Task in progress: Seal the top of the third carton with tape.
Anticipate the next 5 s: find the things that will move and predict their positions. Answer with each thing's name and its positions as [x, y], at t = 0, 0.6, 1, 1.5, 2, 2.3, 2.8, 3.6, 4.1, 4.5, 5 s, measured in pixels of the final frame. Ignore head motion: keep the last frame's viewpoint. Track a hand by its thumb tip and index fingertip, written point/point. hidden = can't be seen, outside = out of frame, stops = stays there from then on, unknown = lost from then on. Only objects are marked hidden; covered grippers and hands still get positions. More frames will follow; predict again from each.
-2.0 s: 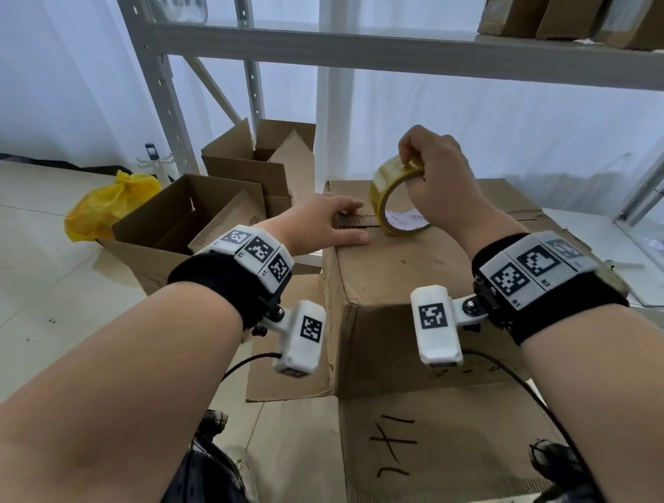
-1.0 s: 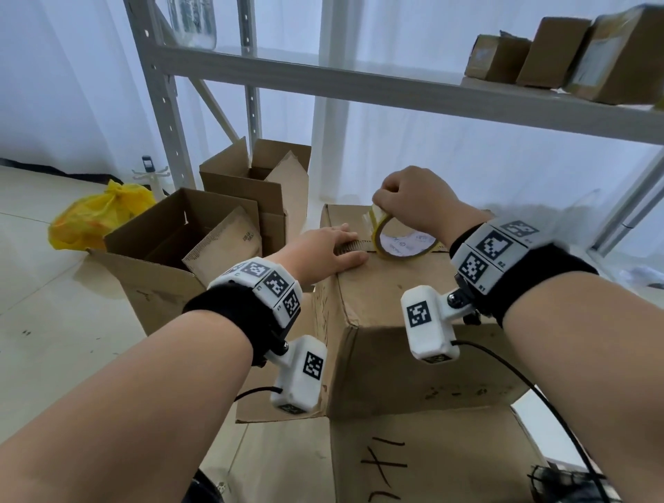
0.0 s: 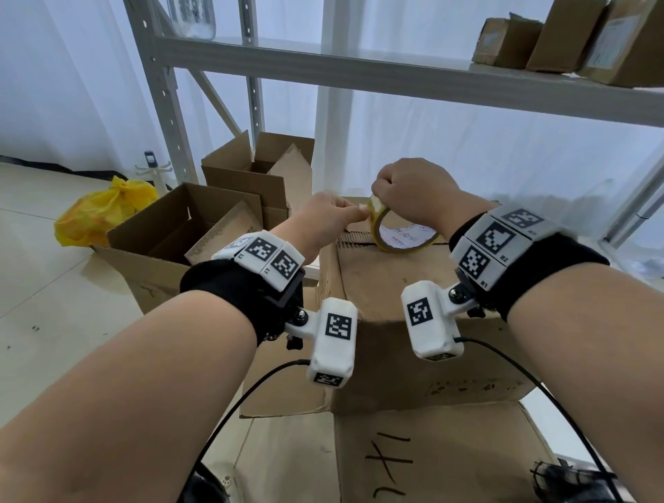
yellowish roll of clear packing tape: [404, 222] [403, 222] [390, 223] [396, 222] [423, 227] [387, 225] [380, 229] [395, 225] [376, 235] [369, 237] [380, 224]
left hand: [372, 207]/[367, 219] [348, 195]/[349, 201] [324, 176]/[330, 185] [348, 194]/[337, 187] [357, 253]/[351, 227] [353, 251]/[346, 223] [329, 217]/[329, 237] [312, 213]/[312, 222] [324, 228]/[302, 256] [329, 233]/[303, 265] [336, 238]/[315, 269]
right hand: [381, 180]/[387, 203] [376, 188]/[364, 196] [343, 190]/[353, 195] [362, 177]/[365, 183] [370, 203]/[371, 207] [337, 203]/[338, 207] [333, 208]/[339, 213] [344, 189]/[378, 197] [334, 210]/[349, 199] [331, 218]/[344, 204] [333, 184]/[348, 190]

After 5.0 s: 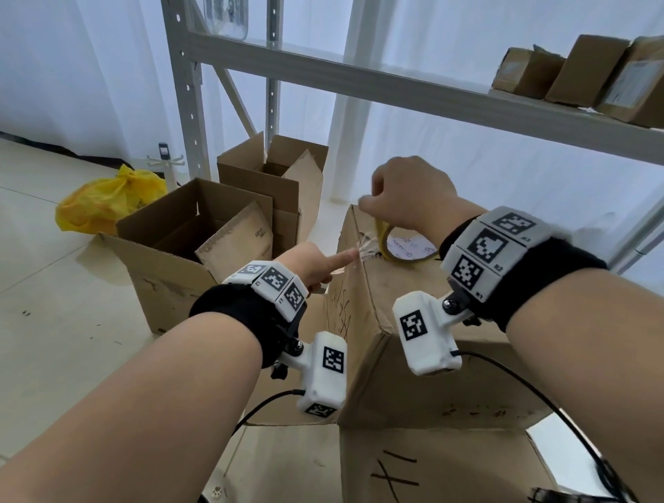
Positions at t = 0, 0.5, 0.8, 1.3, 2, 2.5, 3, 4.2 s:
left hand: [359, 249]/[332, 278] [359, 254]/[330, 287] [363, 238]/[358, 252] [336, 258]/[322, 254] [368, 227]/[360, 255] [369, 224]/[357, 260] [373, 233]/[357, 262] [391, 267]/[388, 235]
right hand: [363, 195]/[376, 202] [386, 189]/[403, 209] [386, 189]/[404, 208] [388, 190]/[408, 210] [390, 191]/[408, 212] [390, 192]/[413, 211] [391, 191]/[410, 209] [388, 186]/[418, 208]

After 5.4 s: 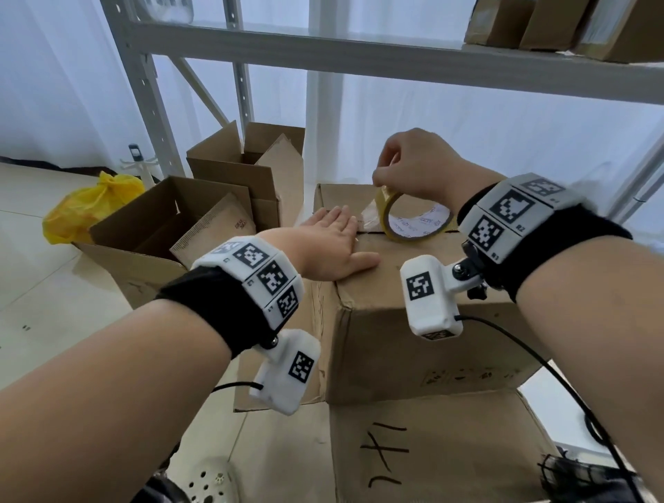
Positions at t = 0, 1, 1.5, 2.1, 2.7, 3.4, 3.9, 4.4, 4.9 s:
yellowish roll of clear packing tape: [413, 212] [412, 222] [415, 204] [389, 196] [414, 203] [417, 202] [414, 205] [415, 205] [443, 208]
large brown carton with black handwriting: [422, 311] [430, 304] [429, 303] [404, 296] [402, 296] [407, 297] stops
left hand: [379, 256]/[355, 216] [368, 252]/[351, 217] [390, 254]/[353, 208] [348, 226]/[330, 192] [353, 228]/[331, 196] [363, 234]/[334, 200] [387, 238]/[356, 205] [381, 239]/[344, 204] [387, 237]/[356, 202]
right hand: [373, 175]/[378, 173] [379, 190]/[385, 187] [376, 163]/[393, 161] [367, 154]/[376, 156] [378, 170]/[404, 171] [391, 168]/[410, 178] [389, 167]/[408, 164] [393, 166]/[410, 170] [404, 180]/[429, 175]

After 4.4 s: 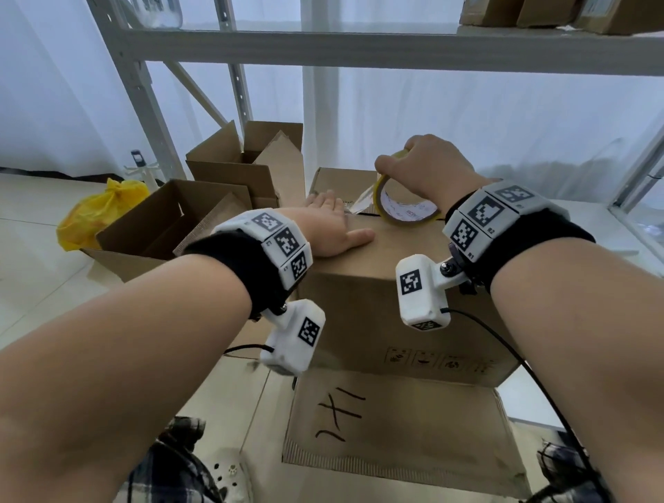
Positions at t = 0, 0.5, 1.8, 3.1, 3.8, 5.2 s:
yellowish roll of clear packing tape: [407, 196] [435, 198] [436, 197] [387, 205] [424, 216] [426, 210]
large brown carton with black handwriting: [403, 286] [404, 288] [407, 288] [382, 306] [384, 309] [384, 303]
left hand: [372, 233]/[337, 199] [378, 231]/[349, 196] [390, 230]/[365, 200] [360, 243]/[336, 209] [374, 248]/[340, 209] [401, 246]/[367, 208]
right hand: [382, 159]/[400, 161] [393, 172]/[419, 165] [396, 163]/[428, 157] [366, 158]/[390, 160] [395, 173]/[406, 174] [400, 168]/[415, 170]

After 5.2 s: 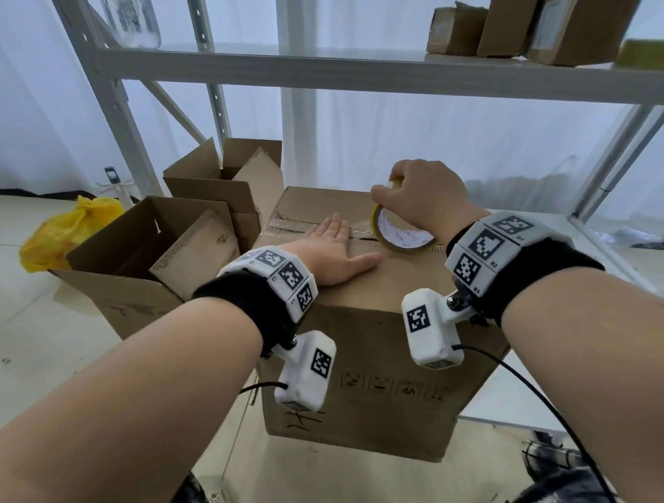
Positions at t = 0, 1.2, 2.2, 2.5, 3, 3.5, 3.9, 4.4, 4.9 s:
yellowish roll of clear packing tape: [403, 223] [429, 233] [427, 233] [435, 231] [427, 233] [443, 221] [440, 194] [477, 230] [468, 228]
large brown carton with black handwriting: [365, 314] [365, 312] [368, 314] [368, 310] [366, 315] [367, 312] [367, 284] [367, 310] [367, 312]
left hand: [380, 258]/[347, 222] [320, 253]/[302, 222] [346, 251]/[336, 229] [383, 255]/[354, 220] [377, 264]/[351, 224] [395, 252]/[371, 217] [395, 223]/[370, 196] [394, 254]/[366, 215] [427, 266]/[386, 224]
right hand: [376, 184]/[390, 186] [407, 190]/[418, 204] [396, 191]/[410, 202] [401, 191]/[419, 173] [394, 191]/[411, 182] [417, 179]/[411, 185] [421, 148]/[419, 159] [439, 193]/[437, 201] [444, 188]/[443, 185]

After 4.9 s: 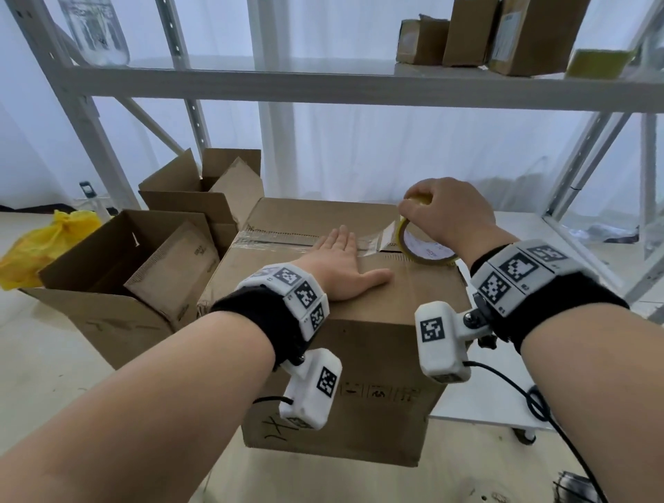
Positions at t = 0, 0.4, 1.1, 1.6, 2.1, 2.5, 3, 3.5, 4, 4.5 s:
yellowish roll of clear packing tape: [426, 235] [417, 236] [423, 236] [456, 232] [435, 232] [436, 232] [435, 235] [459, 226] [487, 259] [487, 268]
left hand: [388, 273]/[352, 233] [347, 265]/[329, 233] [387, 271]/[357, 233] [391, 270]/[362, 232] [405, 268]/[384, 236] [386, 265]/[359, 229] [441, 276]/[409, 236] [415, 266]/[386, 226] [412, 268]/[380, 231] [413, 269]/[381, 231]
right hand: [402, 199]/[403, 195] [391, 205]/[395, 203] [397, 194]/[399, 194] [424, 194]/[443, 201] [404, 205]/[420, 195] [408, 204]/[424, 199] [405, 205]/[423, 196] [427, 193]/[443, 199] [454, 235]/[470, 236] [453, 241]/[467, 245]

